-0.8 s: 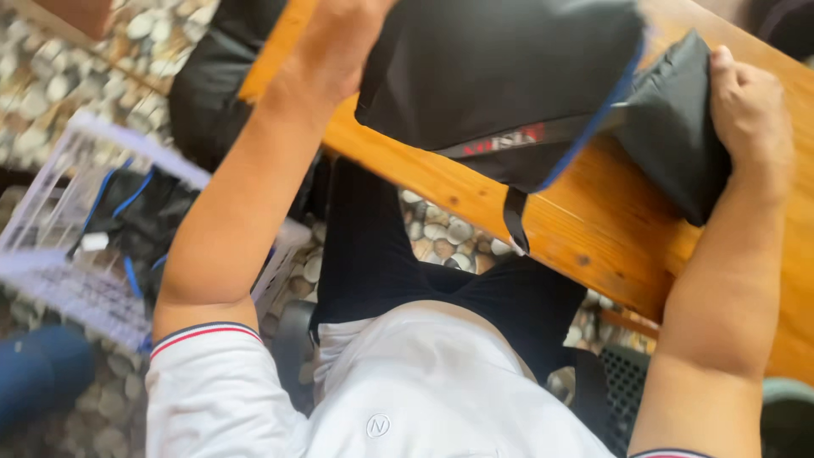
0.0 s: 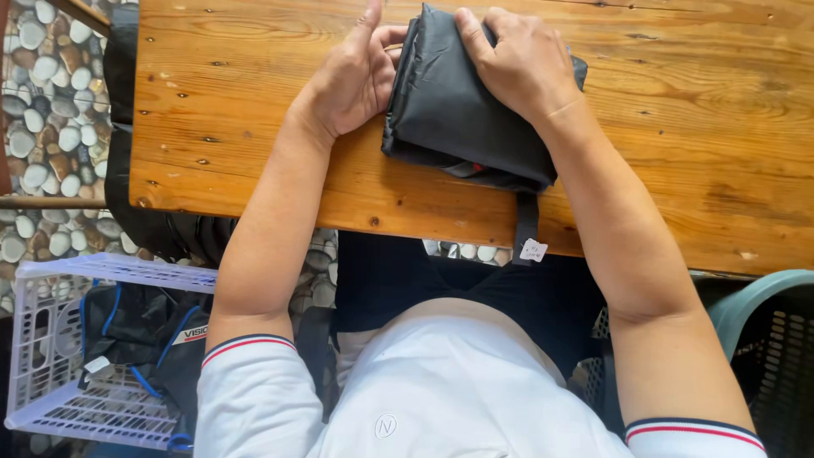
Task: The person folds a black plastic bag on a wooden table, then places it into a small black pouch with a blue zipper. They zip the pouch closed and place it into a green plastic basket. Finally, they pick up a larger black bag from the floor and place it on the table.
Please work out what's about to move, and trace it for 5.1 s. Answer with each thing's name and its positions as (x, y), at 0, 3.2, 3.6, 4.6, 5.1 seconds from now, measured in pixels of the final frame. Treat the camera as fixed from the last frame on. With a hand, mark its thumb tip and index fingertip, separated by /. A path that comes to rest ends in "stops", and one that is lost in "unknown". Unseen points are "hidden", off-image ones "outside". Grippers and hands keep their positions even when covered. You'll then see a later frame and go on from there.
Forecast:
black pouch with blue zipper: (483, 168) hidden hidden outside outside
folded black plastic bag: (471, 102) (597, 121) (587, 94) (568, 86) (580, 116)
right hand: (459, 17)/(490, 51) (642, 105)/(673, 86) (631, 79)/(672, 16) (574, 60)/(602, 8) (586, 49)/outside

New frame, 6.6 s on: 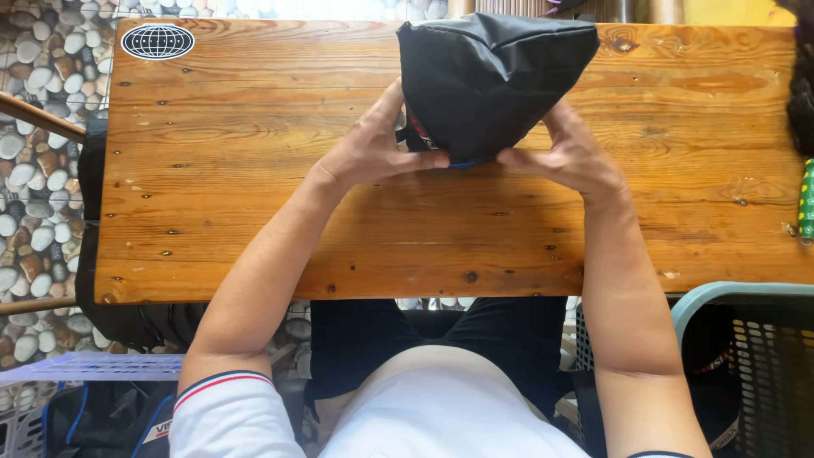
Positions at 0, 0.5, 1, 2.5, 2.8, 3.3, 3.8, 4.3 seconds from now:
black pouch with blue zipper: (486, 89) (488, 97) (483, 102) (476, 90) (431, 72) (433, 57) (503, 160) (503, 163)
left hand: (448, 161)/(434, 75) (450, 151)/(434, 93) (449, 150)/(433, 86) (448, 142)/(432, 117) (410, 99)/(408, 80) (437, 122)/(459, 124) (500, 135)/(513, 89) (487, 132)/(505, 105)
right hand: (497, 150)/(503, 94) (533, 124)/(539, 54) (515, 100)/(554, 17) (470, 151)/(488, 95) (469, 129)/(498, 73) (500, 65)/(523, 49) (529, 139)/(519, 85) (535, 124)/(533, 112)

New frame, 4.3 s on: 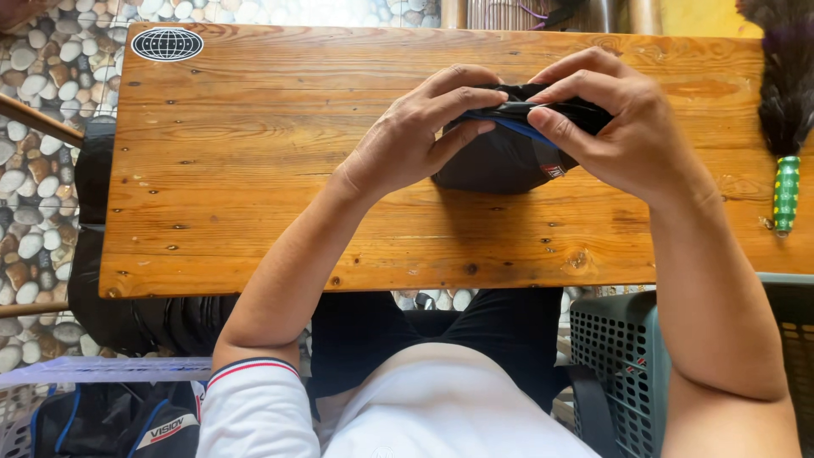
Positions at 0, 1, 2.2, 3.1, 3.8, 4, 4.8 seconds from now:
black pouch with blue zipper: (505, 153) (515, 153) (500, 165) (500, 162) (514, 150) (514, 149) (527, 111)
folded black plastic bag: (528, 104) (524, 98) (512, 126) hidden (518, 96) (521, 97) hidden
left hand: (489, 124)/(506, 99) (504, 125)/(510, 97) (485, 136)/(496, 118) (490, 125)/(486, 129) (484, 190)/(484, 135) (491, 185)/(488, 143) (462, 133)/(457, 111)
right hand: (534, 116)/(531, 106) (547, 106)/(542, 92) (524, 124)/(527, 136) (513, 124)/(519, 122) (528, 122)/(548, 116) (532, 124)/(551, 121) (599, 67)/(608, 85)

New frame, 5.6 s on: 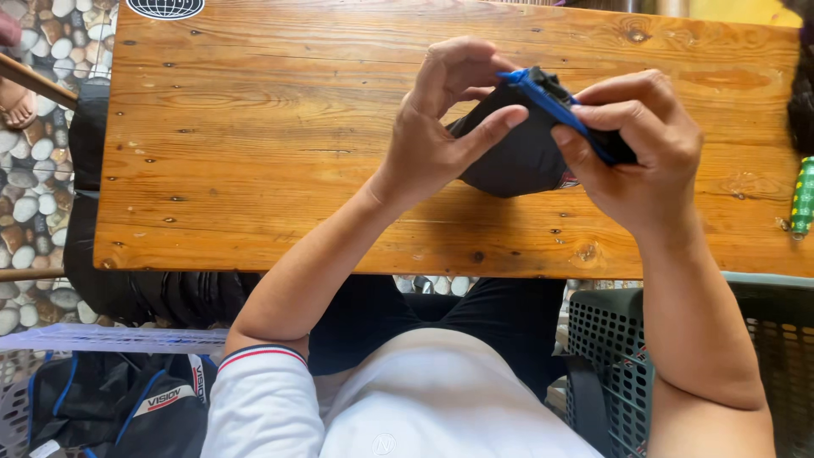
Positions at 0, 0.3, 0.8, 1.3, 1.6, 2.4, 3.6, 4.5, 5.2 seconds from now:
black pouch with blue zipper: (524, 142) (513, 155) (480, 168) (477, 168) (480, 167) (488, 164) (492, 162) (485, 157) (529, 144)
folded black plastic bag: (549, 87) (529, 111) hidden hidden hidden hidden hidden hidden hidden
left hand: (521, 119)/(494, 55) (515, 135)/(510, 89) (470, 148)/(471, 130) (460, 151)/(465, 145) (464, 146)/(464, 127) (468, 143)/(475, 140) (480, 138)/(481, 125) (480, 145)/(477, 123) (479, 146)/(484, 126)
right hand: (559, 124)/(577, 121) (537, 141)/(553, 136) (499, 147)/(515, 142) (491, 148)/(506, 142) (489, 142)/(503, 142) (492, 144)/(506, 135) (494, 139)/(498, 126) (498, 134)/(506, 128) (445, 161)/(453, 151)

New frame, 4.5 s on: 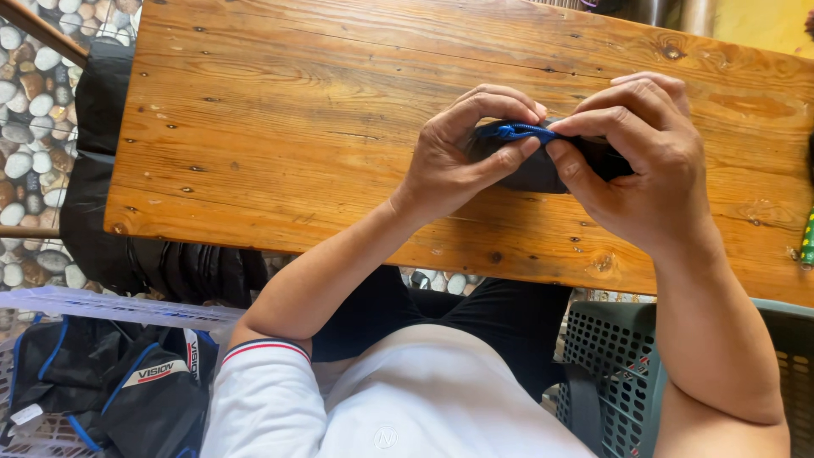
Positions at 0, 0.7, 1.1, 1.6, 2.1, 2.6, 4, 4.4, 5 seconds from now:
black pouch with blue zipper: (534, 159) (584, 151) (604, 152) (580, 149) (534, 151) (476, 134) (493, 145) (500, 146) (501, 148)
folded black plastic bag: hidden hidden (639, 137) (638, 126) (571, 112) (511, 99) (524, 98) hidden hidden
left hand: (533, 146)/(534, 124) (531, 147)/(537, 128) (512, 144)/(498, 161) (511, 138)/(517, 127) (519, 138)/(515, 112) (451, 100)/(445, 84) (511, 134)/(497, 108) (512, 137)/(495, 118) (511, 141)/(486, 121)
right hand: (548, 137)/(557, 132) (495, 160)/(504, 150) (492, 156)/(493, 151) (503, 127)/(483, 112) (557, 103)/(543, 89) (497, 152)/(508, 123) (515, 143)/(516, 112) (516, 141)/(513, 119) (528, 140)/(520, 129)

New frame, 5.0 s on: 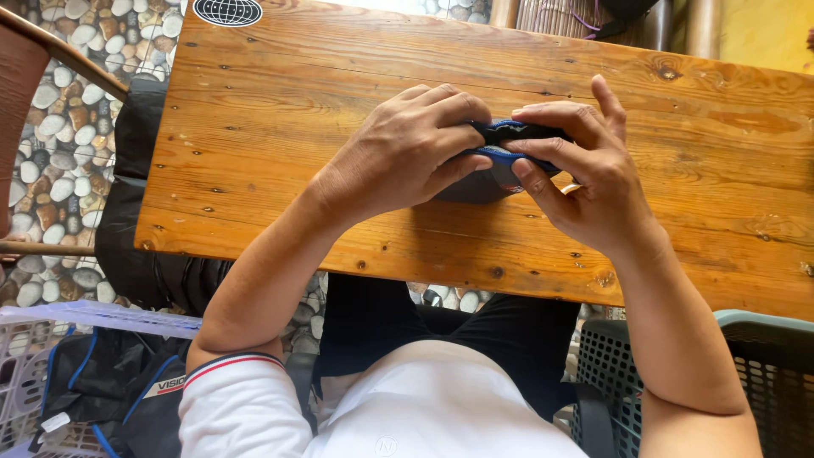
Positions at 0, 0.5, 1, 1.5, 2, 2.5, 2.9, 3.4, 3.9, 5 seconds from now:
black pouch with blue zipper: (490, 169) (496, 169) (500, 169) (504, 167) (504, 172) (498, 166) (499, 164) (504, 172) (503, 171) (497, 195)
left hand: (495, 163)/(475, 144) (497, 157)/(491, 138) (495, 153)/(486, 143) (495, 151)/(482, 145) (492, 155)/(478, 150) (489, 145)/(477, 141) (493, 147)/(477, 144) (492, 155)/(476, 148) (493, 155)/(483, 135) (495, 173)/(507, 136)
right hand: (516, 161)/(509, 151) (517, 158)/(516, 142) (528, 167)/(540, 132) (529, 154)/(547, 163) (529, 152)/(555, 136) (529, 161)/(548, 129) (529, 160)/(541, 146) (530, 153)/(534, 154) (532, 152)/(531, 152) (506, 179)/(513, 160)

